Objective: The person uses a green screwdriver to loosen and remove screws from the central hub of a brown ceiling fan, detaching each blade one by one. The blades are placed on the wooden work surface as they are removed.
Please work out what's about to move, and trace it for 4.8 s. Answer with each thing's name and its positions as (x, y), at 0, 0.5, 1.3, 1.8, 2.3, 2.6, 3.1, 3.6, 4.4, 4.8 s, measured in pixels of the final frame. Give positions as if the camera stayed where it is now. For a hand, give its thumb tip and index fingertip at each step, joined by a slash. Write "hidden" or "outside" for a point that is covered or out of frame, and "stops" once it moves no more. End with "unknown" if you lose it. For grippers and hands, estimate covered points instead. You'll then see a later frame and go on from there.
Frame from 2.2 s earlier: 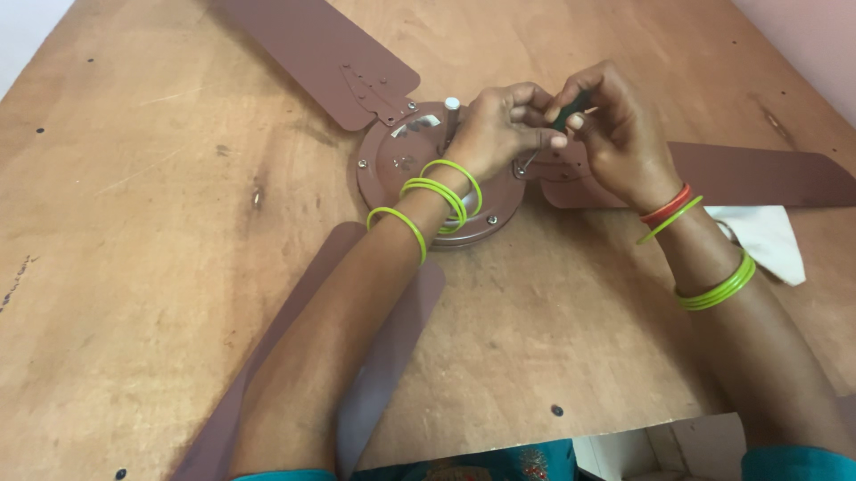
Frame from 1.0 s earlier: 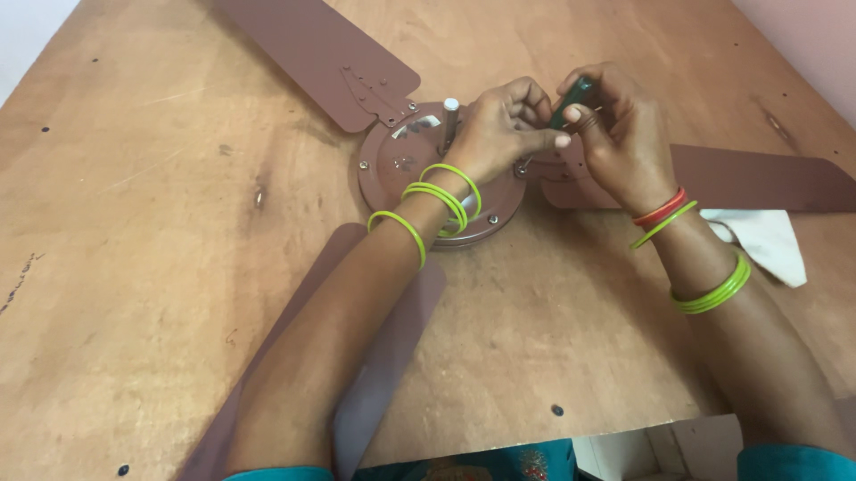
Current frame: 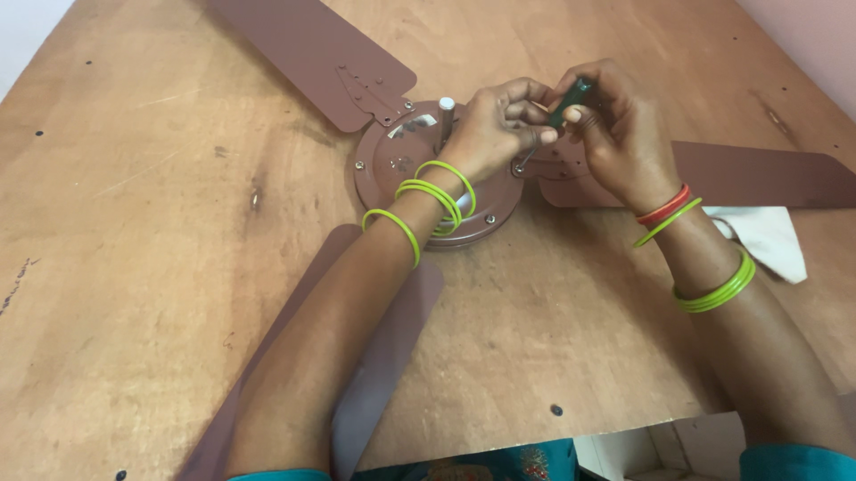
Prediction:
left hand: (553, 137)/(559, 103) (555, 139)/(552, 114) (564, 148)/(548, 120) (552, 138)/(562, 115) (548, 136)/(555, 118) (554, 142)/(545, 120) (560, 150)/(544, 120) (548, 130)/(556, 114) (558, 140)/(552, 114) (554, 130)/(557, 120)
right hand: (569, 108)/(564, 88) (568, 111)/(557, 67) (574, 111)/(564, 102) (573, 111)/(564, 96) (562, 106)/(569, 84) (568, 109)/(561, 91) (578, 111)/(566, 101) (565, 109)/(572, 67) (586, 108)/(561, 89) (566, 108)/(559, 77)

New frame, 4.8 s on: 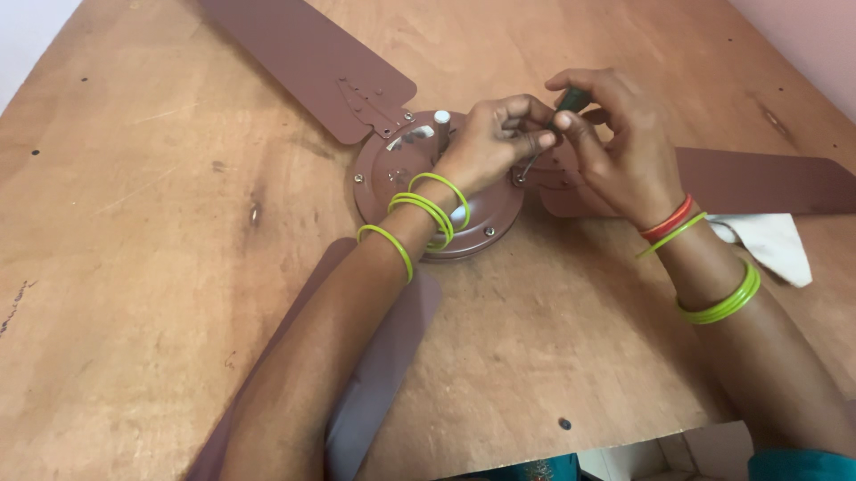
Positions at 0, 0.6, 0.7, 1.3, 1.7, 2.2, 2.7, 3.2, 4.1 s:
left hand: (553, 137)/(556, 127) (561, 154)/(545, 128) (558, 153)/(549, 126) (548, 142)/(555, 122) (556, 157)/(547, 125) (551, 139)/(556, 122) (562, 160)/(556, 127) (552, 144)/(553, 133) (554, 147)/(559, 127)
right hand: (565, 115)/(557, 86) (582, 124)/(558, 117) (580, 122)/(560, 118) (560, 115)/(570, 76) (580, 119)/(562, 108) (573, 120)/(559, 91) (573, 120)/(570, 93) (568, 120)/(561, 95) (574, 122)/(574, 98)

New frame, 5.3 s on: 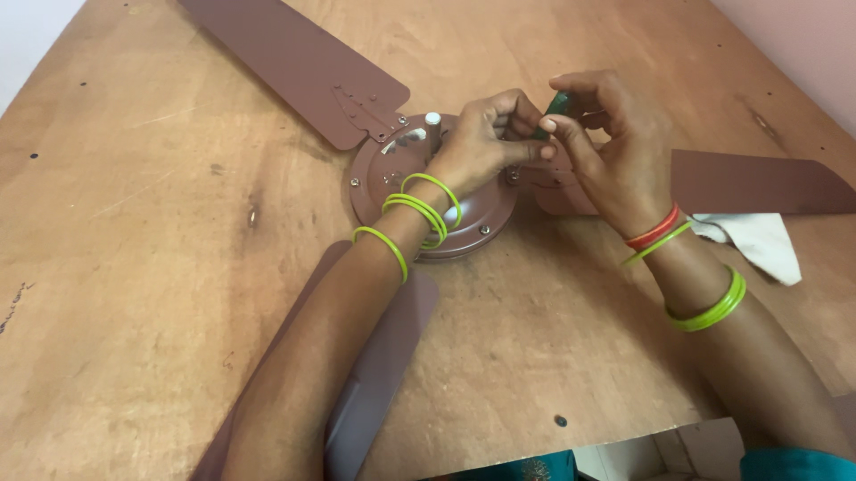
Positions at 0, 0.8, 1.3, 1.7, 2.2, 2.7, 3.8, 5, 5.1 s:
right hand: (549, 117)/(558, 84) (558, 117)/(554, 92) (579, 123)/(562, 119) (568, 115)/(562, 82) (571, 116)/(563, 103) (560, 115)/(573, 93) (570, 115)/(560, 99) stops

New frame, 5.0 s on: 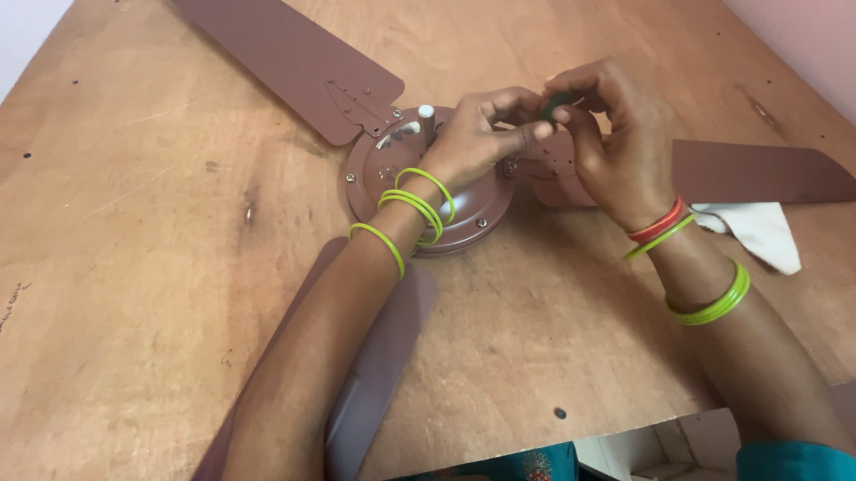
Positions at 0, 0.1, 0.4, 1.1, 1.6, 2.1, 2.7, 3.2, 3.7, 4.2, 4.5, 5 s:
right hand: (566, 106)/(558, 91) (568, 106)/(556, 94) (545, 107)/(562, 67) (573, 97)/(558, 80) (568, 105)/(554, 95) (562, 105)/(564, 79) (554, 104)/(562, 73) (552, 103)/(564, 64) (553, 99)/(565, 76) (570, 94)/(564, 71) (546, 95)/(563, 69) (584, 96)/(570, 66)

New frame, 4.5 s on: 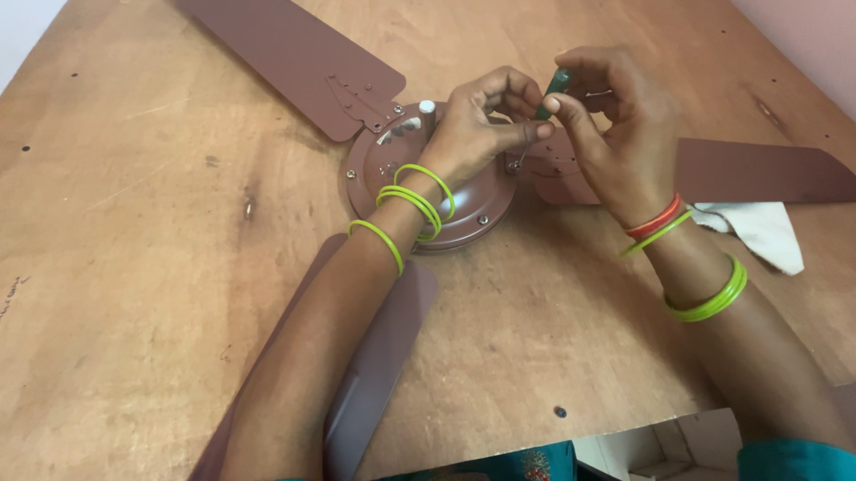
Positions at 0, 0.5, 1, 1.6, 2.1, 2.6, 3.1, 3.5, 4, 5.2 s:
green screwdriver: (543, 111) (545, 106) (535, 102) (520, 84) (513, 78) (512, 82) (516, 86) (517, 90) stops
brown fan blade: (691, 171) (691, 171) (691, 171) (691, 171) (691, 171) (691, 171) (691, 171) (692, 167) (690, 133) (691, 139)
small silver screw: (512, 164) (512, 164) (518, 159) (519, 156) (544, 132) hidden hidden hidden (518, 142) (518, 142)
left hand: (550, 130)/(542, 105) (543, 118)/(543, 103) (538, 109)/(535, 93) (523, 86)/(521, 77) (515, 80)/(517, 74) (519, 83)/(516, 79) (520, 87)/(518, 82) stops
right hand: (548, 90)/(566, 64) (586, 92)/(572, 61) (531, 165)/(530, 146) (526, 161)/(519, 144) (551, 135)/(549, 127) (533, 114)/(535, 108) (544, 185)/(544, 109) (594, 184)/(554, 138) (573, 114)/(556, 92) (564, 142)/(571, 98)

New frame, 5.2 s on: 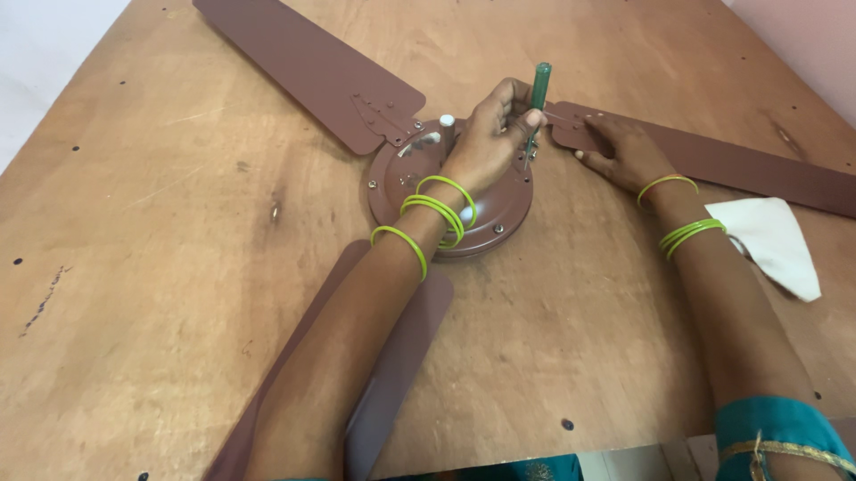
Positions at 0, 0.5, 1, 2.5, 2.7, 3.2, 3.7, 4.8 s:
green screwdriver: (535, 112) (535, 114) (533, 115) (539, 180) (530, 193) (501, 209) (503, 234) (565, 172)
brown ceiling fan: (449, 188) (449, 188) (449, 188) (453, 233) (449, 241) (441, 249) (432, 242) (444, 225)
brown fan blade: (709, 159) (708, 162) (706, 162) (734, 177) stops
left hand: (542, 112)/(538, 107) (541, 114)/(537, 109) (537, 115)/(536, 109) (542, 179)/(543, 175) (532, 192)/(539, 188) (502, 204)/(504, 207) (506, 231)/(508, 216) (567, 175)/(560, 149)
right hand: (580, 159)/(589, 117) (579, 160)/(590, 120) (575, 158)/(587, 123) (527, 200)/(523, 189) (537, 234)/(540, 221) (591, 250)/(597, 193) (619, 266)/(581, 216) (584, 187)/(574, 141)

